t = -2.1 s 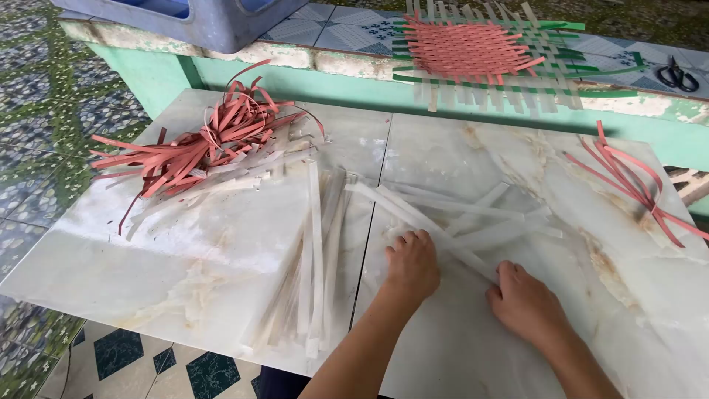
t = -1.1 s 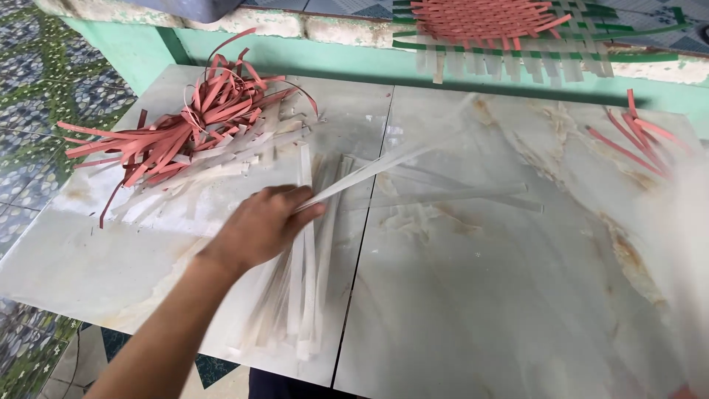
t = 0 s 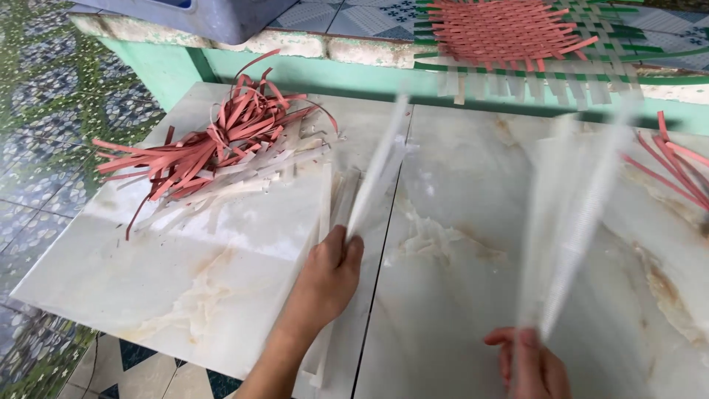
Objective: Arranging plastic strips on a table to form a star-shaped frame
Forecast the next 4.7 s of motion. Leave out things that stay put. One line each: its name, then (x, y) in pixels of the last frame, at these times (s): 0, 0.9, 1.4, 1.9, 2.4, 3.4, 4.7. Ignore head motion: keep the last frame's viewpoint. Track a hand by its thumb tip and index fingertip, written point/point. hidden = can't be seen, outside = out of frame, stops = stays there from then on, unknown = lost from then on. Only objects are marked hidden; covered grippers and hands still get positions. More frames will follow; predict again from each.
bent translucent white plastic strip: hidden hidden hidden (525, 287) (534, 253) (542, 241) (555, 238)
translucent white plastic strip: hidden hidden hidden (430, 188) (483, 228) (466, 227) (461, 235)
small bunch of translucent white strips: (559, 233) (384, 257) (391, 262) hidden hidden hidden hidden
pile of translucent white strips: (332, 227) (354, 262) (369, 265) (379, 256) stops
left hand: (357, 241)/(340, 257) (374, 260)/(347, 235) (372, 264)/(359, 266) (396, 252)/(403, 258) (465, 275)/(457, 262) (439, 279)/(451, 262) (382, 238)/(366, 227)
right hand: (524, 328)/(484, 340) (381, 282)/(390, 267) (397, 267)/(401, 294) (523, 291)/(512, 305) (535, 278)/(547, 257) (564, 268)/(560, 246) (571, 259)/(589, 247)

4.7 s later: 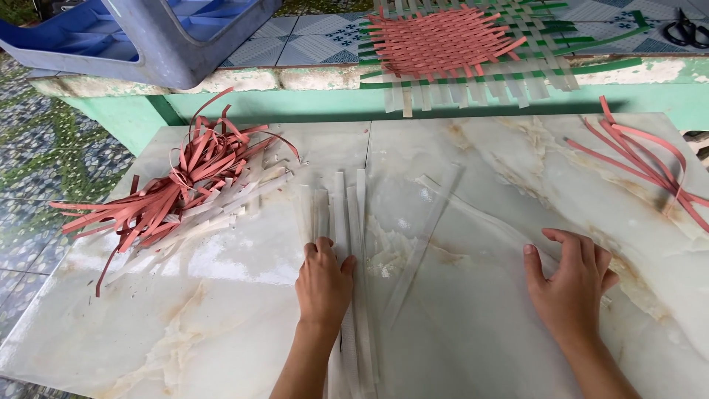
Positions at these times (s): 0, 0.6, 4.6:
left hand: (349, 258)/(331, 249) (345, 250)/(339, 262) (391, 230)/(386, 248)
right hand: (530, 253)/(546, 239) (533, 252)/(551, 239) (598, 347)/(593, 344)

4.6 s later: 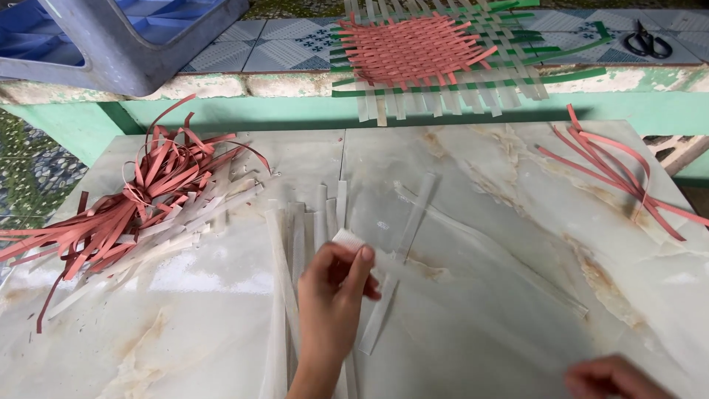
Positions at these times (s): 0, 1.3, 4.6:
translucent white plastic strip: (454, 301) (472, 277) (464, 281)
left hand: (365, 251)/(360, 271) (391, 320)/(401, 296) outside
right hand: (577, 361)/(572, 357) (565, 315)/(554, 292) outside

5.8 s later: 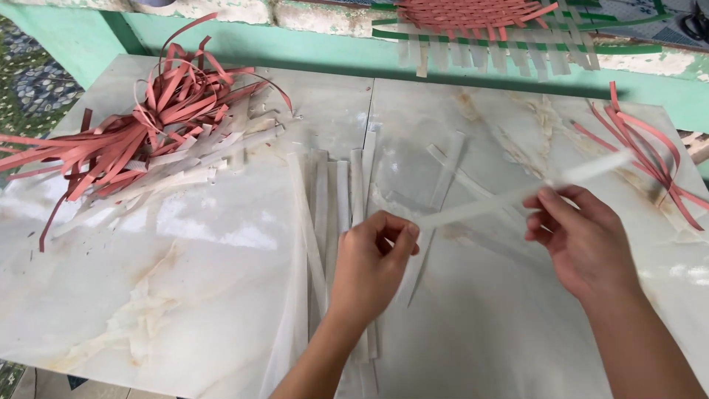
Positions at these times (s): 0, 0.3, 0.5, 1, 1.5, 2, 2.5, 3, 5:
translucent white plastic strip: (515, 195) (484, 174) (471, 182) (464, 186) (451, 188) stops
translucent white plastic strip: hidden hidden hidden hidden hidden hidden (466, 232) (465, 226) (454, 219)
left hand: (410, 230)/(414, 245) (393, 227)/(387, 245) (405, 234)/(395, 245) (395, 228)/(380, 247) (321, 205)/(317, 225) (362, 253)/(341, 264) (448, 261)/(446, 275) (372, 254)/(367, 239) (350, 361)/(348, 340)
right hand: (544, 194)/(541, 202) (519, 149)/(516, 155) (506, 151)/(508, 150) (493, 163)/(508, 167) (527, 180)/(522, 190) (456, 317)/(449, 328) (454, 279)/(451, 285) (469, 224)/(468, 228) (431, 299)/(424, 263)

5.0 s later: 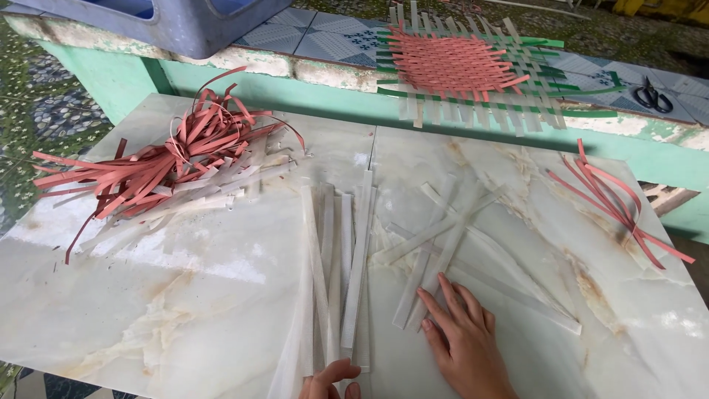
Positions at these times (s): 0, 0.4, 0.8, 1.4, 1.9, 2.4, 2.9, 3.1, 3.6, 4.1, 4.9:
left hand: (349, 385)/(348, 364) (361, 395)/(360, 370) outside/(370, 376) outside/(406, 393) outside/(409, 382) outside/(404, 383) outside/(406, 385) (410, 398)/(408, 379) (395, 268)/(386, 231) (387, 247)/(389, 213) (384, 239)/(387, 211)
right hand: (426, 324)/(420, 291) (423, 325)/(424, 288) (421, 327)/(425, 297) (424, 325)/(431, 291) (429, 323)/(445, 287) (432, 322)/(447, 285) (433, 322)/(452, 281) (445, 311)/(456, 279) (515, 204)/(521, 180) (514, 213)/(516, 187) (494, 218)/(499, 190)

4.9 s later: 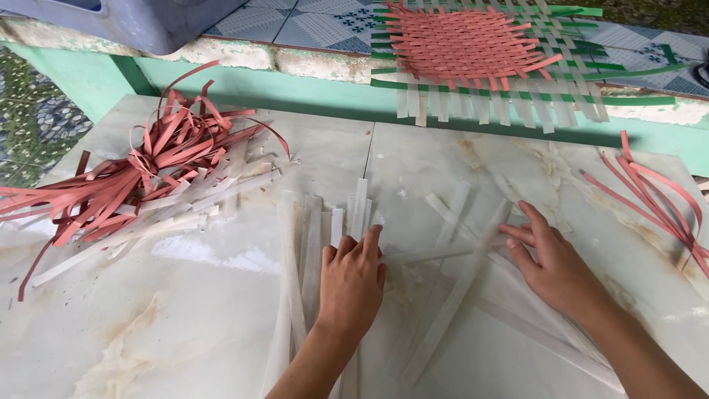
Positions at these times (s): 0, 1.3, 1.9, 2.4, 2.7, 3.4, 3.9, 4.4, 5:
left hand: (375, 266)/(378, 232) (368, 263)/(376, 233) (369, 262)/(377, 234) (368, 261)/(376, 236) (368, 260)/(376, 238) (396, 336)/(397, 300) (389, 326)/(393, 297) (371, 341)/(390, 299) (370, 346)/(390, 302)
right hand: (511, 243)/(518, 204) (485, 241)/(480, 203) (438, 290)/(478, 213) (442, 291)/(492, 217) (478, 263)/(529, 203) (435, 358)/(452, 326) (416, 362)/(422, 326) (423, 364)/(428, 329) (433, 389)/outside

